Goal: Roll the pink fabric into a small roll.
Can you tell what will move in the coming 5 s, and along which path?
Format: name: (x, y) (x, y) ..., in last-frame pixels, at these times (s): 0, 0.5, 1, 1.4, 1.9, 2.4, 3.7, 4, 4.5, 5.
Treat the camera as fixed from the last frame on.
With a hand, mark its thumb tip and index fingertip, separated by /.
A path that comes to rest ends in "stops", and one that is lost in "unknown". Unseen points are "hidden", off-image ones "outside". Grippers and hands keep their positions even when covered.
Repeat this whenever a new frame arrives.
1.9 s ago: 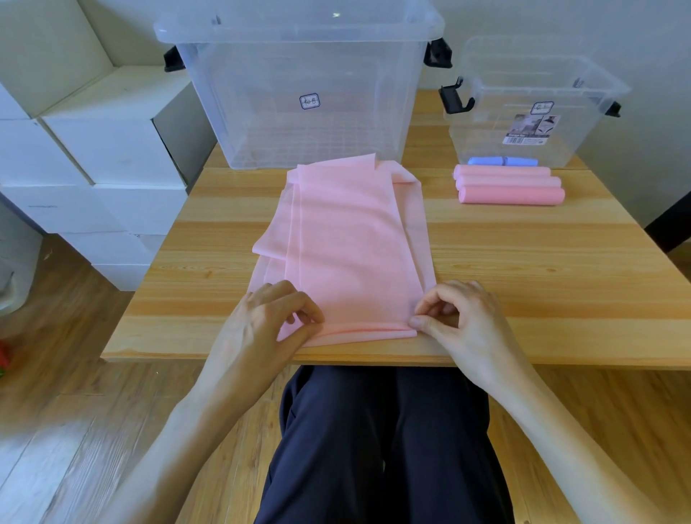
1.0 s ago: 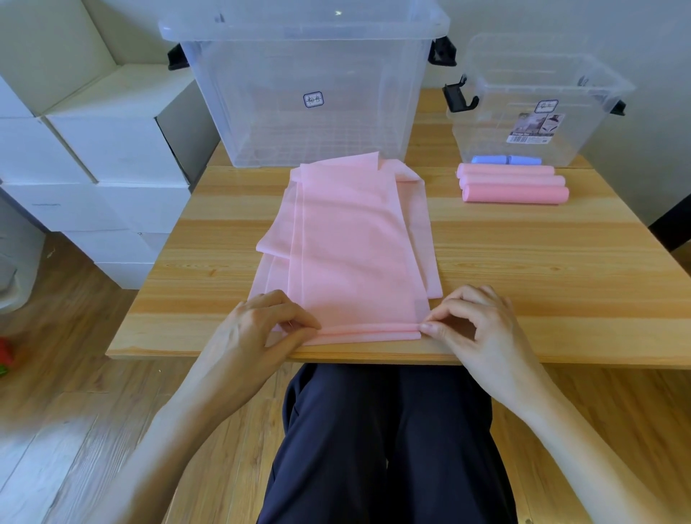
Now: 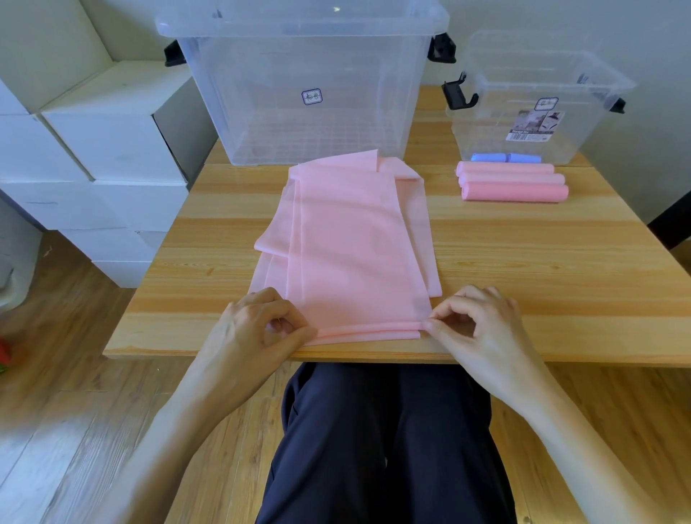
left hand: (314, 329)/(311, 337) (307, 327)/(322, 331) (318, 328)/(323, 328) (313, 328)/(320, 326) (320, 332)/(327, 328) (322, 328)/(325, 324) (317, 325)/(324, 322) (314, 329)/(326, 326) (312, 326)/(324, 322) (317, 320)/(321, 320)
right hand: (419, 320)/(426, 329) (422, 327)/(422, 325) (422, 318)/(424, 321) (421, 321)/(433, 327) (424, 326)/(424, 325) (422, 320)/(426, 324) (420, 319)/(432, 324) (422, 327)/(424, 326) (423, 321)/(429, 324) (420, 314)/(421, 316)

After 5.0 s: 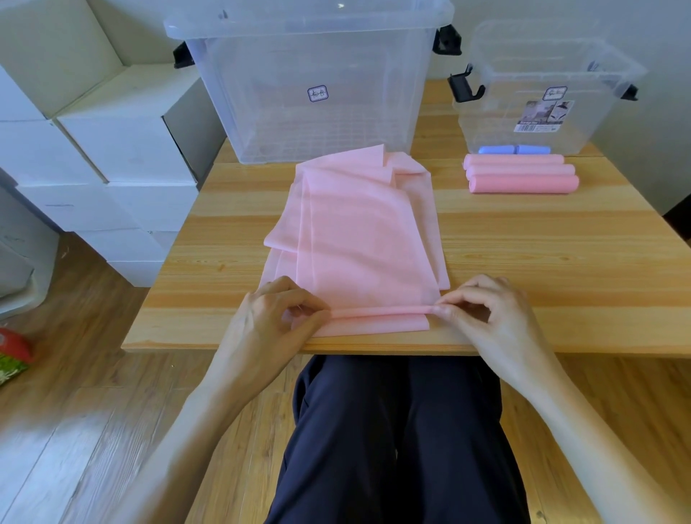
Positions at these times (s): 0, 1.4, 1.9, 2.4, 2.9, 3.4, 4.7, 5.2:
left hand: (326, 313)/(330, 313) (326, 313)/(329, 312) (331, 316)/(330, 310) (319, 296)/(321, 306) (318, 301)/(342, 293) (334, 303)/(365, 293) (343, 309)/(368, 298) (352, 308)/(366, 294)
right hand: (429, 306)/(430, 308) (430, 300)/(433, 310) (429, 308)/(430, 310) (439, 291)/(431, 300) (444, 287)/(441, 297) (443, 295)/(442, 309) (393, 312)/(380, 300) (396, 302)/(382, 306)

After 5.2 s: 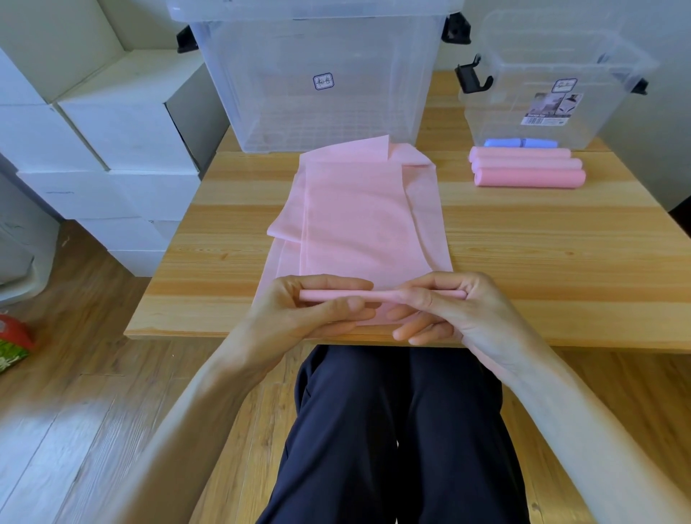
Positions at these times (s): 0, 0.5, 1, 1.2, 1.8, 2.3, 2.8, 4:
pink fabric strip: (364, 238) (364, 240) (363, 239) (363, 240) (363, 240) (363, 245) (364, 246) (363, 253)
left hand: (356, 298)/(370, 285) (352, 284)/(370, 285) (359, 295)/(367, 286) (355, 286)/(367, 289) (358, 286)/(371, 288) (356, 292)/(367, 284) (349, 273)/(368, 284) (355, 292)/(368, 285)

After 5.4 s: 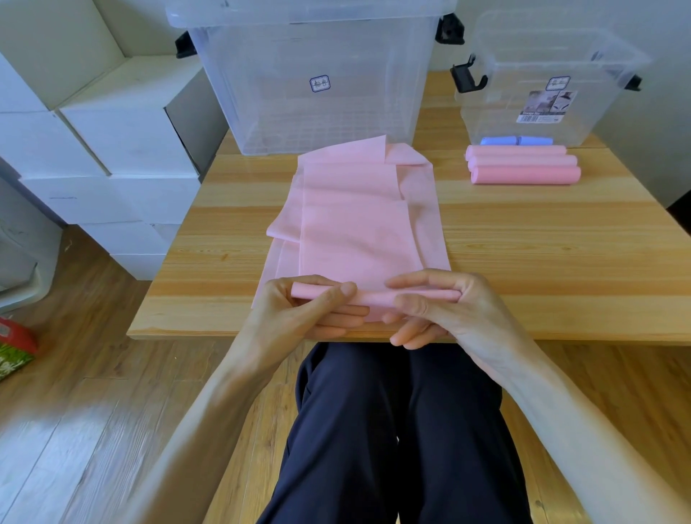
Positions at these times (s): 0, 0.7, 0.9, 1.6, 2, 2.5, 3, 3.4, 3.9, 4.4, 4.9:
pink fabric strip: (361, 256) (361, 260) (362, 259) (363, 263) (362, 265) (363, 263) (361, 266) (362, 267) stops
left hand: (351, 287)/(360, 293) (352, 286)/(362, 293) (347, 285)/(360, 286) (356, 297)/(363, 291) (354, 301)/(364, 291) (364, 296)/(365, 279) (360, 301)/(360, 287) (347, 282)/(361, 279) (352, 290)/(360, 278) (352, 293)/(358, 288) (353, 289)/(361, 287)
right hand: (394, 298)/(385, 292) (397, 299)/(386, 293) (401, 284)/(388, 297) (395, 294)/(387, 298) (397, 288)/(389, 300) (380, 296)/(381, 283) (382, 307)/(387, 278) (392, 292)/(387, 296) (393, 291)/(382, 287) (388, 301)/(379, 285) (388, 301)/(377, 287)

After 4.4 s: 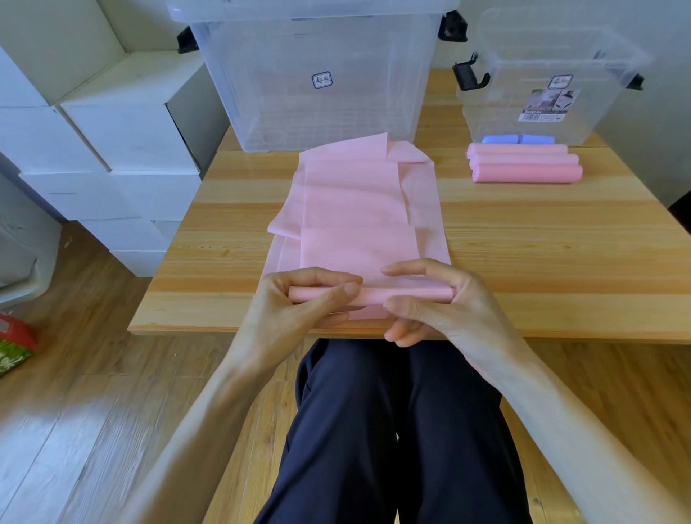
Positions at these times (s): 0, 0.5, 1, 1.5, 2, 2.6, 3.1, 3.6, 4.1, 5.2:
pink fabric strip: (364, 268) (367, 268) (369, 270) (368, 278) (372, 280) (373, 292) (378, 297) (388, 304) stops
left hand: (353, 289)/(360, 284) (355, 286)/(363, 283) (347, 279)/(368, 281) (351, 292)/(366, 290) (356, 297)/(366, 288) (350, 293)/(363, 290) (361, 307)/(372, 294) (366, 304)/(378, 296) (364, 295)/(377, 289) (361, 290)/(372, 289)
right hand: (389, 298)/(381, 282) (390, 297)/(379, 284) (395, 290)/(383, 289) (393, 294)/(379, 288) (399, 289)/(384, 293) (394, 293)/(386, 297) (402, 304)/(392, 286) (419, 302)/(397, 295) (411, 294)/(398, 282) (411, 291)/(391, 283)

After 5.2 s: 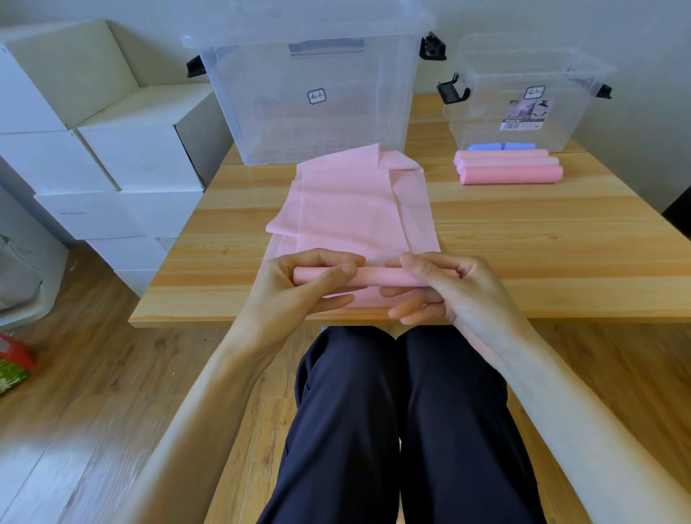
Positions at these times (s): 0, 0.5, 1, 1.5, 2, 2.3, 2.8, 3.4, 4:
pink fabric strip: (375, 276) (375, 275) (380, 272) (378, 279) (373, 271) (374, 267) (378, 275) (388, 293) (383, 294)
left hand: (351, 265)/(363, 267) (353, 263)/(364, 262) (364, 276)/(365, 262) (365, 274)/(372, 271) (343, 258)/(362, 256) (348, 252)/(363, 250) (353, 253)/(367, 260) (356, 279)/(377, 271) (357, 288)/(370, 278)
right hand: (399, 263)/(381, 262) (394, 275)/(385, 264) (403, 264)/(389, 262) (387, 288)/(387, 260) (395, 266)/(388, 261) (393, 266)/(386, 260) (396, 274)/(388, 265) (409, 275)/(395, 282) (403, 292)/(397, 282)

